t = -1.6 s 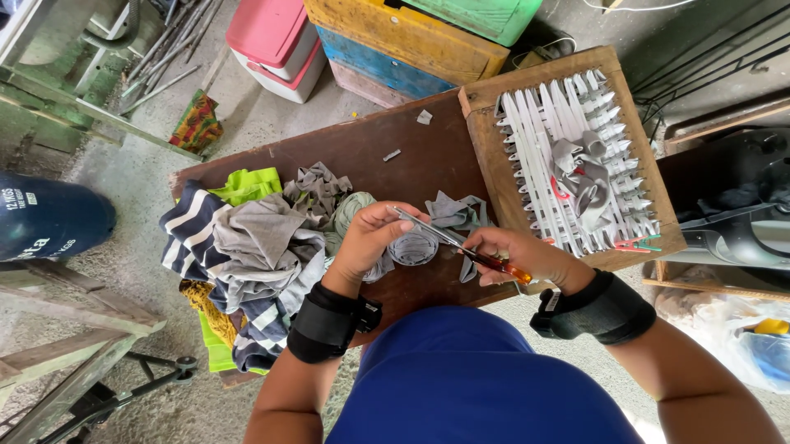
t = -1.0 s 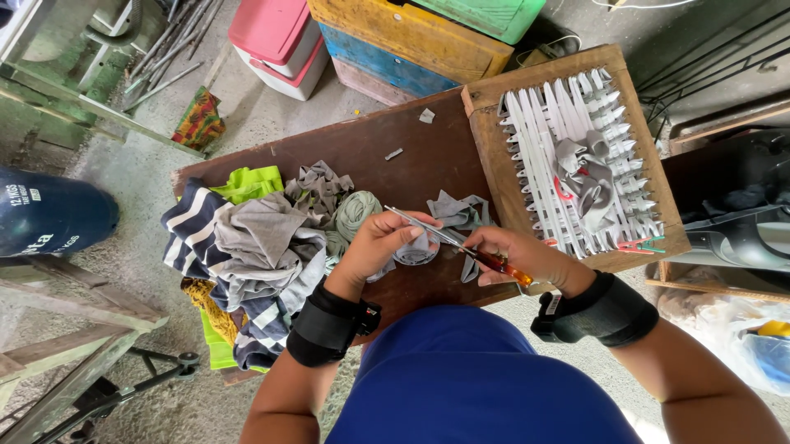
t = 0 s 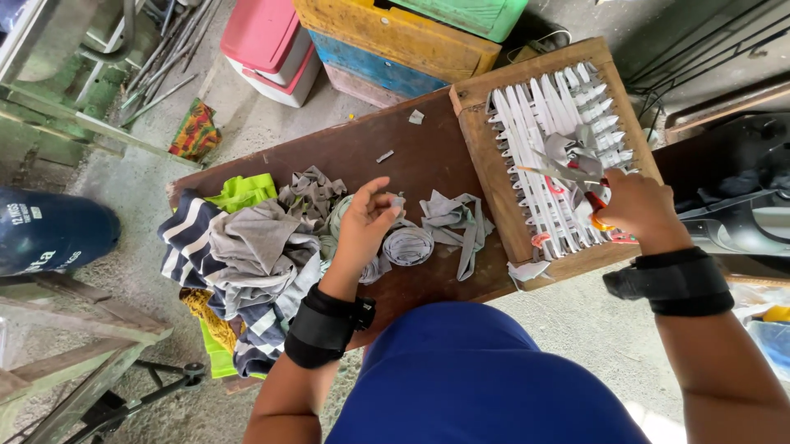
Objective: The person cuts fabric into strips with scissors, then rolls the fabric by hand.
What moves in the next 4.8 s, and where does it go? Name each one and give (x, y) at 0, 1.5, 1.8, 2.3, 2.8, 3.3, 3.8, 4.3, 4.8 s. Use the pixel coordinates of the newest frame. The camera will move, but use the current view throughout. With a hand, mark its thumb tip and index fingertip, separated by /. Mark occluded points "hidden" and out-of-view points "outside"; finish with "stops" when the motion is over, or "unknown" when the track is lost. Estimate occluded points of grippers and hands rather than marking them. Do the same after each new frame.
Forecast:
scissors with orange-red handles: (580, 191) (608, 205) (563, 182) (449, 178) (493, 149) (513, 142) (492, 154) (485, 156) (499, 152)
long grey fabric strip: (452, 224) (459, 221) (484, 224) (464, 237) (466, 218) stops
left hand: (394, 210)/(387, 180) (428, 197)/(424, 193) (458, 211)/(451, 201) (447, 221)/(457, 206) (465, 211)/(450, 194) (462, 206)/(458, 196) (446, 203)/(460, 197) (442, 203)/(455, 196) (446, 215)/(455, 201)
right hand: (592, 218)/(606, 182) (585, 234)/(606, 180) (554, 213)/(562, 169) (454, 226)/(448, 172) (468, 191)/(473, 147) (484, 188)/(492, 146) (475, 199)/(477, 152) (470, 204)/(471, 157) (470, 194)/(477, 150)

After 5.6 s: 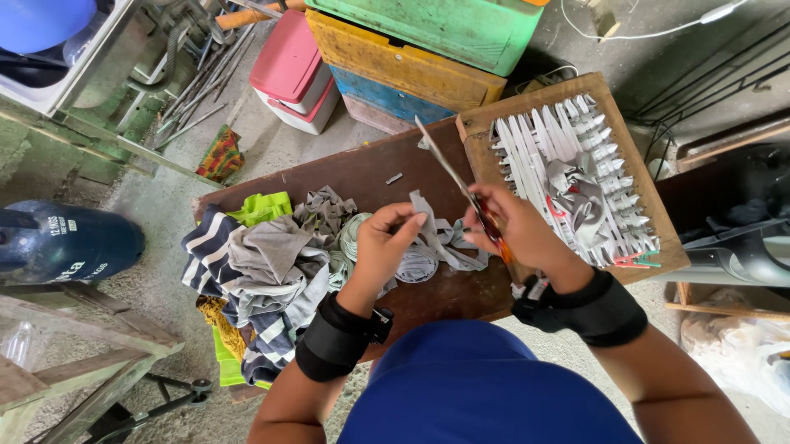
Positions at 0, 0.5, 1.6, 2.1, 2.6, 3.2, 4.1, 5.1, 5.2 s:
scissors with orange-red handles: (473, 201) (454, 230) (446, 230) (446, 226) (447, 230) (454, 228) (458, 223) (454, 230) (454, 230)
long grey fabric strip: (438, 234) (422, 222) (422, 228) (420, 224) (420, 222) (424, 223) (428, 229) stops
left hand: (419, 220)/(420, 211) (397, 205)/(389, 189) (401, 209)/(390, 200) (402, 209)/(397, 201) (405, 212)/(400, 210) (407, 210)/(400, 209) (401, 208)/(404, 204) (404, 210)/(399, 207) (404, 210)/(399, 209)
right hand: (466, 239)/(468, 193) (460, 272)/(460, 225) (452, 273)/(453, 233) (452, 268)/(453, 230) (453, 269)/(455, 227) (459, 268)/(459, 228) (463, 263)/(470, 222) (463, 273)/(463, 232) (464, 272)/(463, 232)

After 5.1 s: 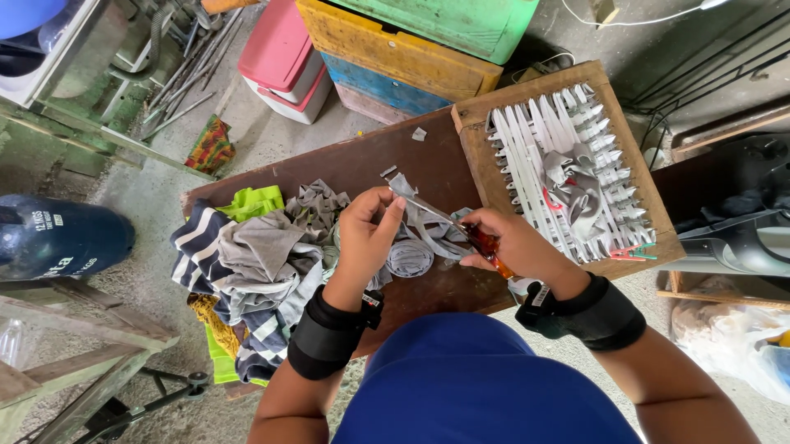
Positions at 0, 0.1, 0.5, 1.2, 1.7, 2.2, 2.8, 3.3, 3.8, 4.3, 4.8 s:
scissors with orange-red handles: (453, 222) (453, 222) (462, 226) (464, 228) (468, 239) (466, 247) (463, 240) (611, 200) (589, 206) stops
long grey fabric strip: (426, 222) (426, 222) (429, 221) (432, 227) (441, 230) (444, 232) (446, 233) (457, 231) (455, 229) (461, 231) (452, 231)
left hand: (402, 202)/(398, 199) (403, 203)/(397, 202) (401, 202)/(396, 203) (407, 210)/(404, 216) (413, 214)/(406, 171) (409, 225)/(417, 215) (420, 227)/(422, 225) (426, 206)/(426, 194) (434, 207)/(433, 200) (449, 208)/(446, 182) (361, 195)/(394, 167)
right hand: (462, 265)/(462, 225) (463, 265)/(463, 225) (466, 267)/(468, 225) (467, 268)/(466, 227) (474, 280)/(468, 241) (474, 292)/(463, 251) (474, 288)/(466, 251) (599, 241)/(618, 213) (598, 234)/(609, 223) (466, 227)/(453, 181) (434, 204)/(423, 208)

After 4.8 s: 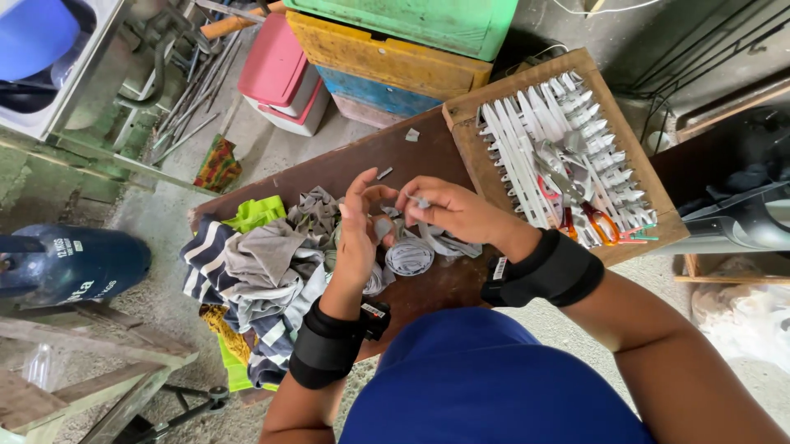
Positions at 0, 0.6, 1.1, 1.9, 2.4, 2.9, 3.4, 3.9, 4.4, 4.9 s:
long grey fabric strip: (434, 232) (415, 221) (434, 224) (433, 226) (433, 226) (433, 228) (433, 230) (436, 231) (431, 230) (423, 228)
left hand: (340, 204)/(373, 173) (378, 205)/(388, 167) (390, 211)/(396, 209) (407, 213)/(420, 213) (415, 222)/(416, 211) (414, 216)/(417, 205) (410, 222)/(413, 209) (416, 226)/(413, 220) (399, 215)/(399, 209) (407, 215)/(405, 211)
right hand: (414, 207)/(404, 212) (404, 229)/(411, 222) (431, 206)/(422, 213) (426, 200)/(411, 191) (429, 202)/(427, 198) (425, 215)/(412, 211) (424, 223)/(413, 214) (436, 209)/(439, 213) (432, 217)/(427, 211) (419, 223)/(423, 209)

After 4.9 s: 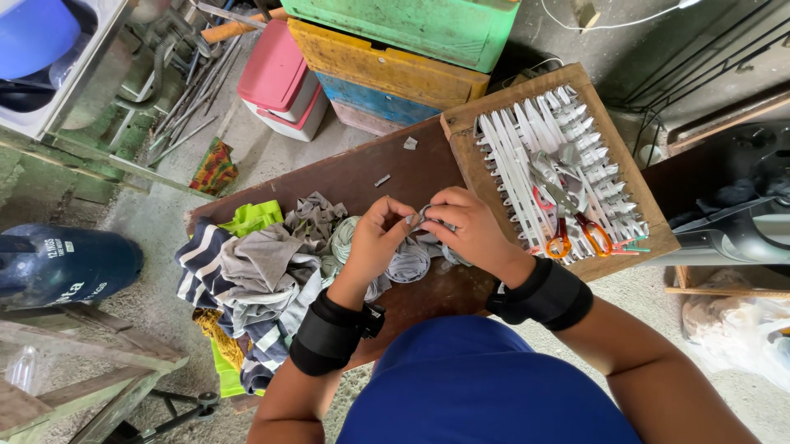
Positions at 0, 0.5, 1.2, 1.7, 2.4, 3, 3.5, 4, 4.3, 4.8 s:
long grey fabric strip: (427, 232) (422, 230) (443, 240) (442, 244) (441, 242) (435, 243) (436, 243) (441, 235) stops
left hand: (412, 219)/(410, 215) (404, 215)/(401, 211) (421, 240)/(425, 232) (428, 241)/(431, 234) (430, 235)/(426, 217) (416, 221)/(416, 212) (421, 216)/(418, 206) (418, 216)/(415, 208) (420, 216)/(412, 207) (417, 228)/(414, 228)
right hand: (424, 227)/(428, 214) (422, 228)/(426, 219) (436, 217)/(434, 222) (434, 237)/(426, 232) (435, 229)/(436, 230) (426, 219)/(431, 221) (430, 215)/(432, 210) (437, 210)/(432, 212) (433, 211)/(425, 211) (445, 209)/(446, 215)

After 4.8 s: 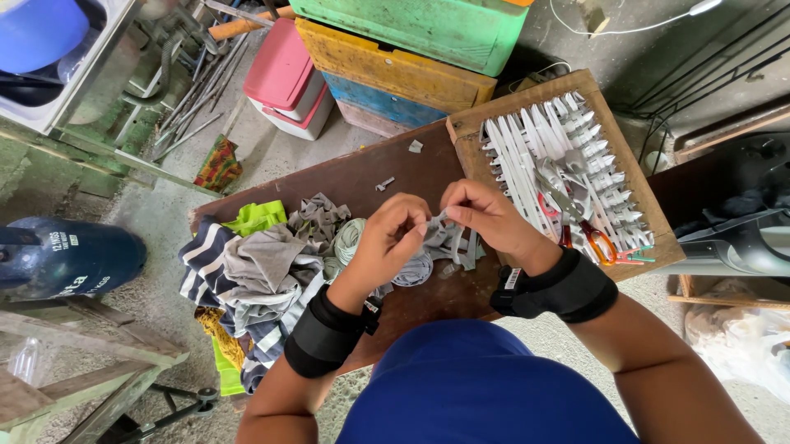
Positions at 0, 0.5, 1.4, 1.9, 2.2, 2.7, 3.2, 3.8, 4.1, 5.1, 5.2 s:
scissors with orange-red handles: (573, 216) (573, 216) (573, 216) (571, 218) (599, 224) (484, 216) (439, 215) (491, 218) (511, 247) (502, 273) (501, 274)
left hand: (423, 230)/(419, 229) (420, 237)/(416, 226) (448, 253)/(439, 254) (429, 236)/(424, 241) (421, 232)/(426, 238) (449, 248)/(449, 243) (448, 259)/(445, 215) (424, 250)/(434, 229) (419, 258)/(431, 234) (437, 284)/(458, 264) (437, 283)/(457, 262)
right hand: (450, 211)/(451, 217) (456, 260)/(459, 253) (493, 267)/(502, 264) (568, 258)/(580, 249) (622, 258)/(629, 261) (496, 255)/(487, 210) (457, 245)/(450, 205) (511, 258)/(501, 212) (544, 279)/(525, 247) (529, 308)/(497, 269) (526, 304)/(504, 273)

